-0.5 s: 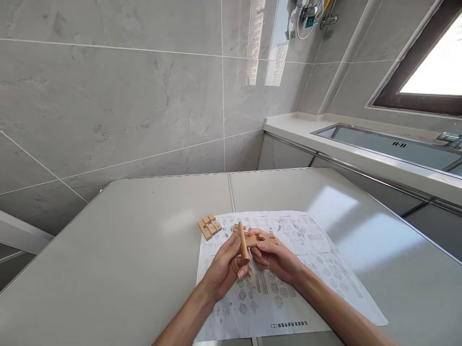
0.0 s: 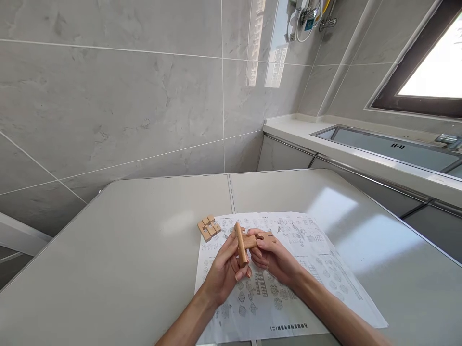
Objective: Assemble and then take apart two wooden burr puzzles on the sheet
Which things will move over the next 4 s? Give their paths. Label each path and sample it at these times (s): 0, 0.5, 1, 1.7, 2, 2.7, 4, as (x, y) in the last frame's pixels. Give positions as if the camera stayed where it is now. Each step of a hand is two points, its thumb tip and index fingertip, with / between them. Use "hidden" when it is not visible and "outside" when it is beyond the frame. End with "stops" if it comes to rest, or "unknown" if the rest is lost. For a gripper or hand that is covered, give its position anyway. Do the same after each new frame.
wooden slat with dark mark: (241, 244) (235, 242) (254, 254) (246, 254) (251, 262) (258, 272) (212, 268)
notched wooden slat: (254, 240) (256, 238) (280, 216) (252, 235) (255, 233) hidden (214, 242)
notched wooden slat: hidden (245, 231) (245, 231) (245, 246) (251, 251) (257, 260) (215, 256)
left hand: (240, 239)/(248, 234) (233, 234)/(237, 237) (258, 253)/(261, 255) (245, 250)/(243, 252) (251, 258)/(248, 249) (262, 270)/(258, 254) (213, 264)/(204, 243)
right hand: (256, 241)/(247, 237) (259, 233)/(251, 235) (278, 213)/(266, 220) (254, 233)/(247, 238) (253, 233)/(252, 240) (253, 234)/(247, 241) (262, 221)/(259, 228)

